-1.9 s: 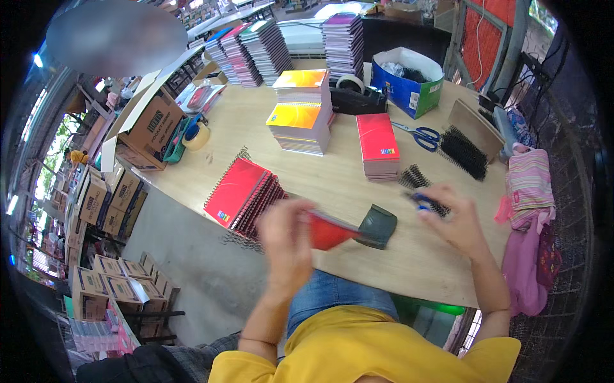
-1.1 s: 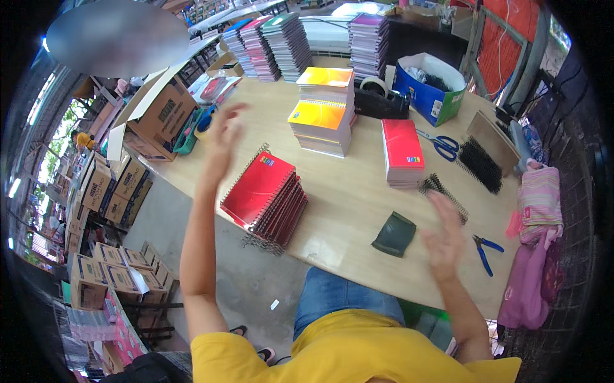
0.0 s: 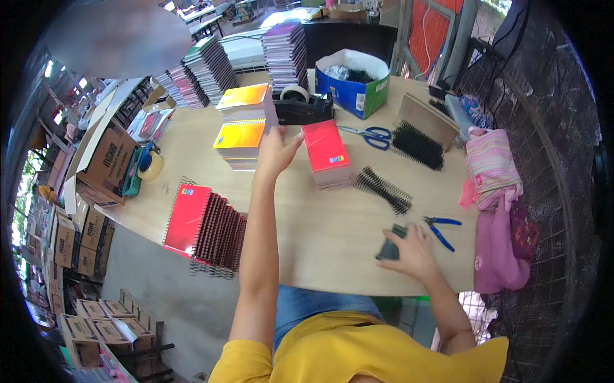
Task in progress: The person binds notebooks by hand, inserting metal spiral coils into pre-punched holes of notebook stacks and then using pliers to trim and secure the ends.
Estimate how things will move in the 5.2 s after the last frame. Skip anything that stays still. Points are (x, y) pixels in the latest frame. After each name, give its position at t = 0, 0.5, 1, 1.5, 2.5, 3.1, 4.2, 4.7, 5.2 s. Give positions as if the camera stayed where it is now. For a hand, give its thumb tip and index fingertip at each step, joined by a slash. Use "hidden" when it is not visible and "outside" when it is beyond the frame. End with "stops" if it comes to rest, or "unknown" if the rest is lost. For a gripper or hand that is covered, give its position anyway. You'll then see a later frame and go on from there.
dark green rubber pad: (392, 244) (413, 252) (413, 252) (431, 242) (443, 240) (443, 240) (443, 240) (447, 223) (360, 227)
red pocket notebook: (325, 146) (336, 143) (321, 138) (313, 138) (334, 221) (334, 220) (337, 223) (328, 235) (338, 236)
black spiral coil: hidden hidden hidden hidden (391, 207) (387, 217) (381, 227) (377, 249) (379, 249)
left hand: (300, 135)/(287, 129) (318, 185)/(341, 184) (283, 138)/(304, 161) (292, 137)/(283, 139) (325, 220)/(320, 215) (324, 219)/(319, 216) (323, 223)/(318, 219) (327, 237)/(307, 221) (341, 240)/(319, 222)
right hand: (380, 268)/(385, 232) (347, 109)/(335, 136) (360, 122)/(348, 160) (399, 260)/(409, 230) (379, 208)/(372, 203) (371, 220)/(368, 216) (356, 232)/(358, 211) (433, 238)/(426, 222) (364, 230)/(358, 228)

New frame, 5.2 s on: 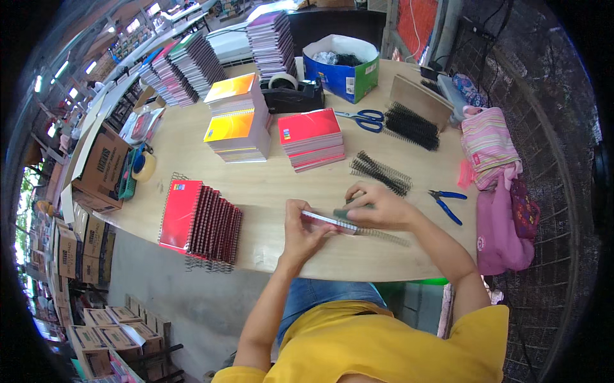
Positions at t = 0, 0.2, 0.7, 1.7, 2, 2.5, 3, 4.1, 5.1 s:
blue-handled pliers: (444, 201) (444, 201) (444, 201) (444, 201) (447, 204) (345, 187) (344, 209) (449, 213) (449, 213)
dark green rubber pad: (351, 213) (347, 209) (350, 201) (335, 211) (335, 211) (335, 211) (335, 211) (323, 213) (319, 204)
red pocket notebook: (329, 223) (332, 224) (334, 222) (332, 234) (336, 235) (336, 241) (326, 232) (179, 213) (179, 213)
red pocket notebook: (309, 125) (309, 125) (309, 125) (309, 125) (309, 125) (309, 125) (309, 125) (307, 126) (331, 235)
black spiral coil: (374, 234) (373, 233) (359, 224) (342, 223) (345, 223) (347, 230) (325, 212) (167, 200) (167, 200)
left hand: (334, 227)/(310, 210) (338, 228)/(311, 210) (319, 218)/(306, 205) (312, 220)/(298, 197) (313, 218)/(297, 192) (317, 223)/(298, 191) (295, 219)/(281, 198) (286, 124)/(272, 122) (311, 239)/(309, 233)
right hand: (357, 215)/(350, 214) (347, 214)/(347, 212) (345, 204)/(344, 210) (392, 198)/(393, 173) (442, 213)/(451, 192) (349, 209)/(335, 199) (363, 212)/(356, 194) (328, 242)/(323, 206) (368, 221)/(363, 216)

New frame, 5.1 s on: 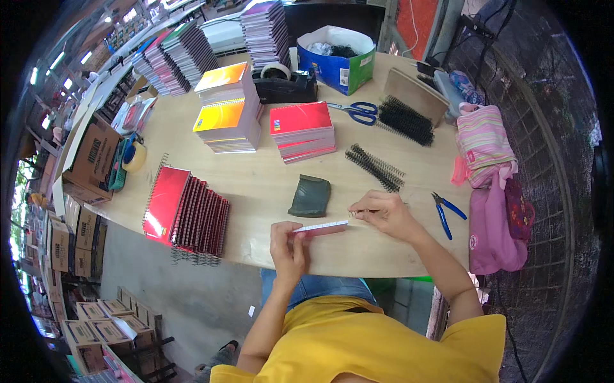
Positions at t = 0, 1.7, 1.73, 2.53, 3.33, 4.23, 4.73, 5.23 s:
blue-handled pliers: (444, 210) (444, 210) (444, 210) (444, 210) (444, 210) (444, 210) (400, 208) (336, 181)
dark green rubber pad: (310, 196) (310, 196) (310, 196) (352, 207) (327, 210) (316, 203) stops
red pocket notebook: (319, 229) (317, 230) (314, 230) (310, 229) (317, 229) (316, 228) (322, 231) (322, 246)
black spiral coil: (374, 210) (370, 213) (363, 215) (360, 233) (344, 232) (328, 219) (333, 217) (336, 229)
left hand: (300, 232)/(297, 227) (299, 232)/(297, 228) (298, 233)/(295, 228) (314, 230)/(286, 219) (321, 230)/(293, 216) (290, 218)/(279, 200) (298, 218)/(280, 192) (301, 220)/(283, 197)
right hand: (358, 216)/(353, 210) (338, 225)/(333, 208) (334, 223)/(329, 204) (347, 212)/(338, 220) (320, 206)/(320, 209) (344, 191)/(341, 178) (398, 213)/(399, 191) (338, 217)/(333, 208)

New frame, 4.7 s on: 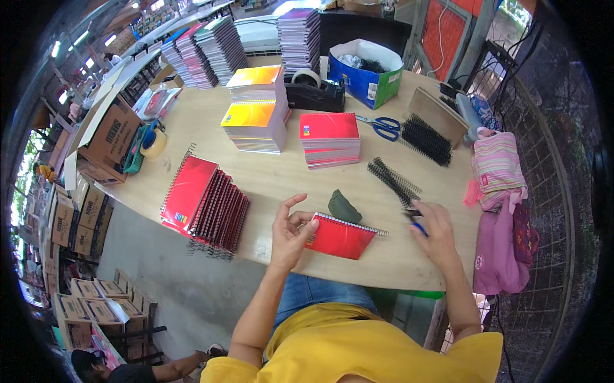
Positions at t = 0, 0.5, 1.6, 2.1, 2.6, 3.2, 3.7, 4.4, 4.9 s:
blue-handled pliers: (415, 222) (363, 189) (449, 221) stops
red pocket notebook: (340, 237) (338, 251) (173, 200) (189, 202) (186, 194) stops
red pocket notebook: (328, 126) (328, 126) (328, 126) (328, 126) (333, 125) (308, 122) (337, 229) stops
black spiral coil: (351, 225) (353, 237) (178, 198) (190, 201) (200, 203) stops
black spiral coil: hidden hidden hidden hidden hidden (392, 178) (399, 193) (394, 221) (393, 228)
left hand: (317, 222)/(302, 195) (320, 225)/(305, 201) (191, 142)/(197, 143) (215, 164)/(223, 160) (326, 116)/(326, 105) (286, 117)/(275, 117) (310, 224)/(313, 211) (323, 231)/(321, 224) (324, 230)/(322, 223)
right hand: (412, 227)/(415, 206) (358, 224)/(354, 216) (446, 226)/(451, 216) (445, 228)/(450, 216) (393, 208)/(397, 196) (375, 173)/(380, 168) (394, 187)/(389, 177) (380, 227)/(379, 220) (379, 231)/(376, 226)

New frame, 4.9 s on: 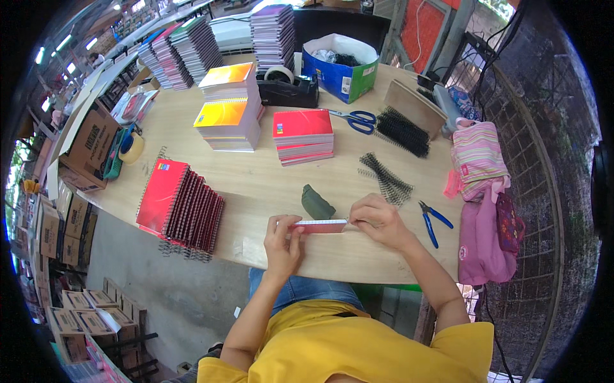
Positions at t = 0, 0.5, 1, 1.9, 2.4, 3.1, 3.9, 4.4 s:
dark green rubber pad: (318, 202) (318, 202) (318, 202) (318, 202) (312, 198) (315, 199) (345, 228) (333, 218)
red pocket notebook: (318, 227) (316, 227) (317, 230) (319, 231) (317, 232) (304, 239) (321, 232) (317, 234)
black spiral coil: (371, 222) (371, 224) (371, 228) (371, 224) (362, 229) (350, 239) (353, 238) (347, 237)
left hand: (300, 227)/(298, 220) (301, 227)/(297, 220) (313, 228)/(294, 218) (327, 231)/(295, 223) (325, 233)/(296, 223) (312, 240)/(282, 231) (328, 235)/(302, 215) (323, 238)/(297, 221)
right hand: (357, 226)/(353, 221) (354, 228)/(352, 222) (354, 229)/(350, 225) (345, 232)/(348, 222) (336, 229)/(335, 209) (330, 217)/(311, 198) (354, 213)/(341, 218) (333, 221)/(330, 220)

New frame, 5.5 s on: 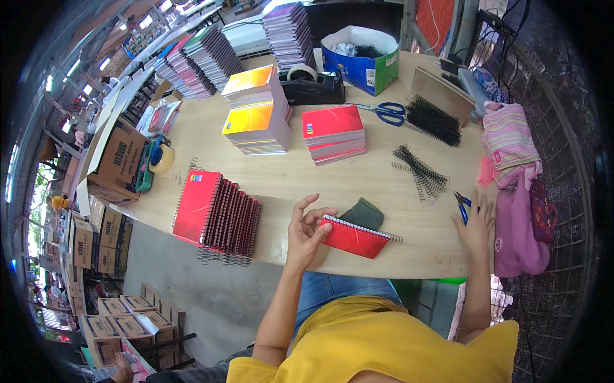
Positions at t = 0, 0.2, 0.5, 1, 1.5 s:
blue-handled pliers: (463, 205) (466, 205) (376, 213) (374, 219) (453, 202)
red pocket notebook: (355, 238) (357, 239) (359, 245) (355, 245) (185, 205)
black spiral coil: (364, 229) (364, 228) (369, 235) (360, 231) (166, 195)
left hand: (332, 224)/(315, 195) (334, 224)/(317, 196) (340, 228)/(325, 199) (335, 230)/(324, 208) (161, 220)/(152, 212)
right hand: (460, 209)/(473, 191) (459, 215)/(469, 196) (379, 219)/(368, 200) (381, 223)/(376, 200) (450, 207)/(454, 192)

